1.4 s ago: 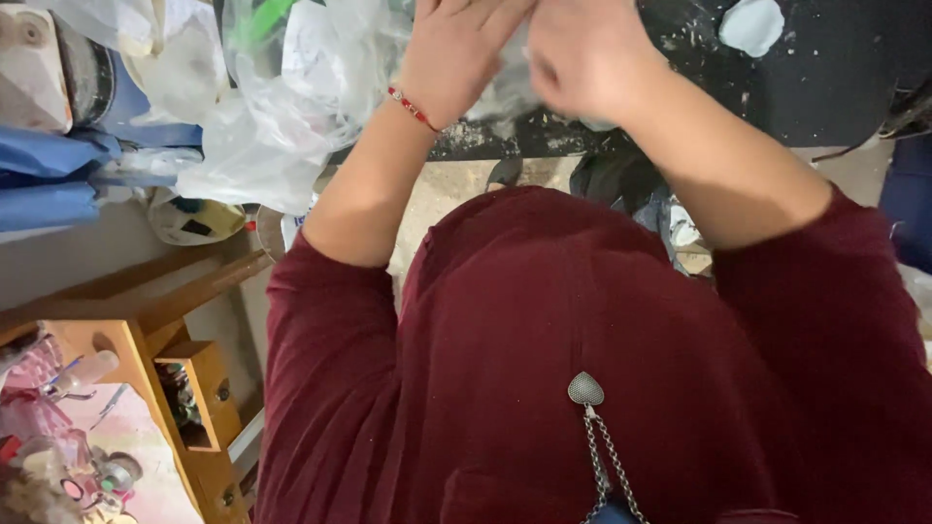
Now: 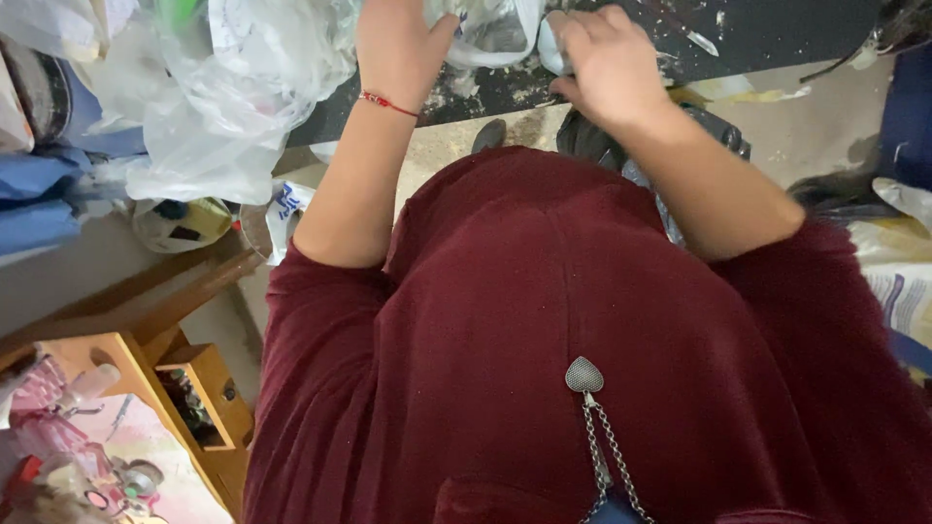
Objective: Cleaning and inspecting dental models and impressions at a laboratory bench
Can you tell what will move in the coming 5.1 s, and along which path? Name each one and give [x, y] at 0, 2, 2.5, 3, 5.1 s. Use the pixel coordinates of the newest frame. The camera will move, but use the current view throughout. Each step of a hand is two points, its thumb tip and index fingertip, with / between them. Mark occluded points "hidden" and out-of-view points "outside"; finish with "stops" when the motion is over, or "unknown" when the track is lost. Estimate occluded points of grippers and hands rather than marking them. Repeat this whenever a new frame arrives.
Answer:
small clear plastic bag: [492, 29] hidden hidden outside outside
right hand: [559, 91]/[557, 18] [444, 98]/[463, 92] [624, 37]/[606, 17] unknown

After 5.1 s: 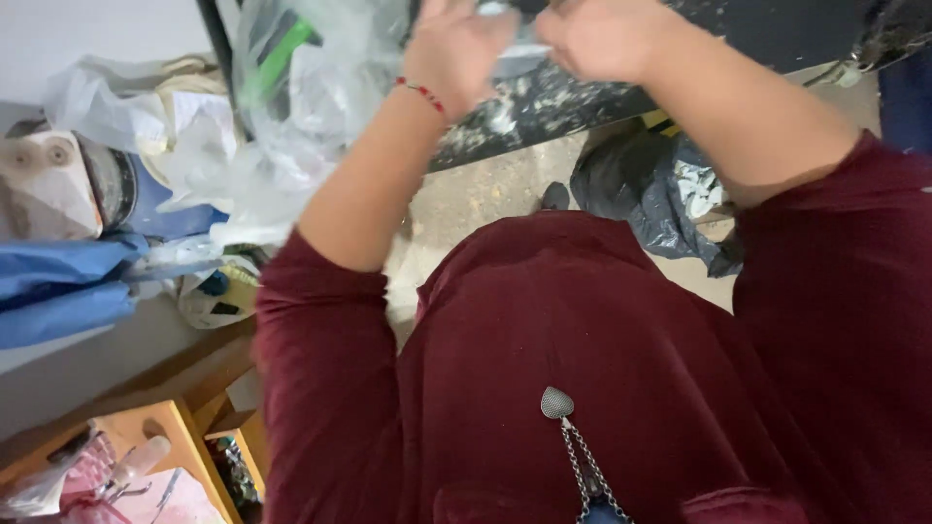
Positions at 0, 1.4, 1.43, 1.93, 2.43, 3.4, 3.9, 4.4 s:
pale blue dental model: hidden [736, 329] [742, 340] [918, 396] outside hidden hidden hidden
small clear plastic bag: [518, 47] [744, 324] [748, 336] [920, 414] outside hidden hidden hidden
left hand: [508, 46]/[497, 51] [747, 305]/[758, 306] [752, 312]/[765, 320] [915, 427]/[922, 416] outside unknown
right hand: [554, 48]/[565, 25] [765, 294]/[770, 293] [766, 301]/[771, 300] [906, 420]/outside outside unknown

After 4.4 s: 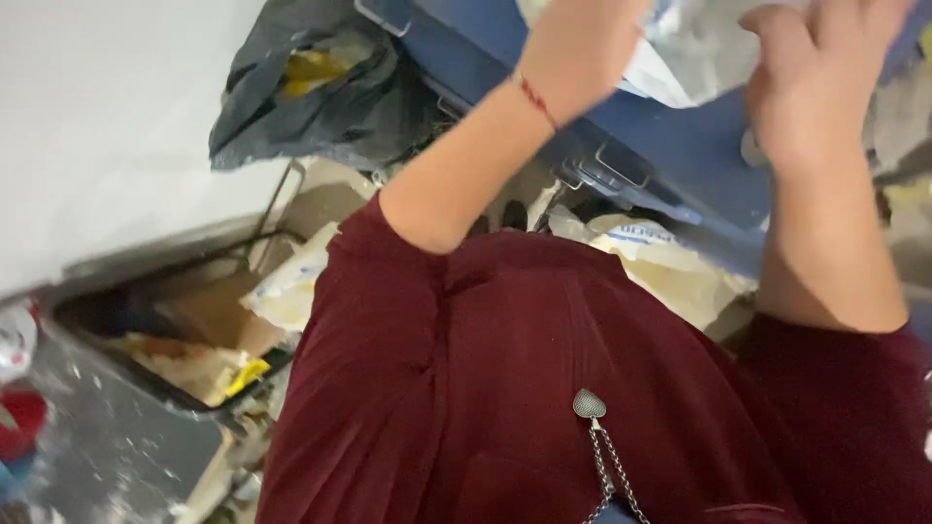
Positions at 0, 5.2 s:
left hand: [621, 38]/[664, 9] outside

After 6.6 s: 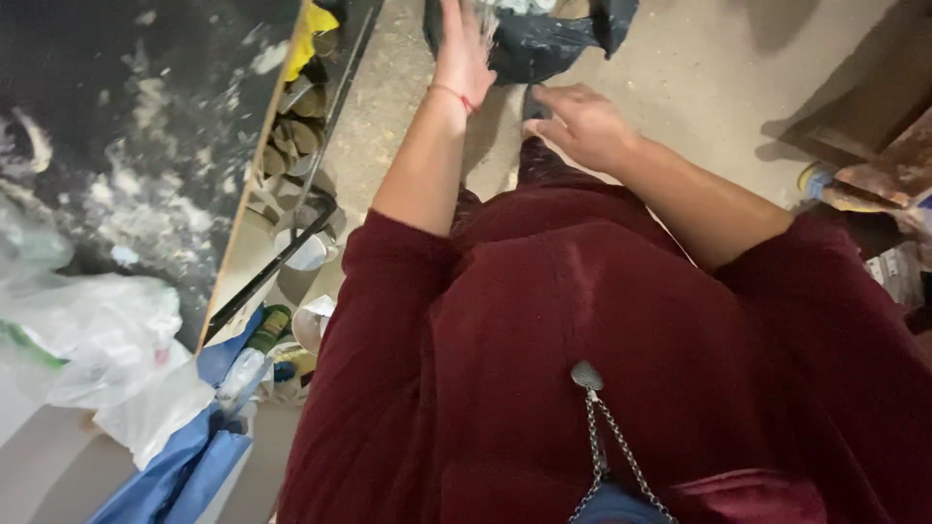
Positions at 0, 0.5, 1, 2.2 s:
left hand: [457, 33]/[485, 14] outside outside outside/[192, 453]
right hand: [535, 126]/[534, 92] [571, 4]/outside outside [369, 280]/[314, 304]

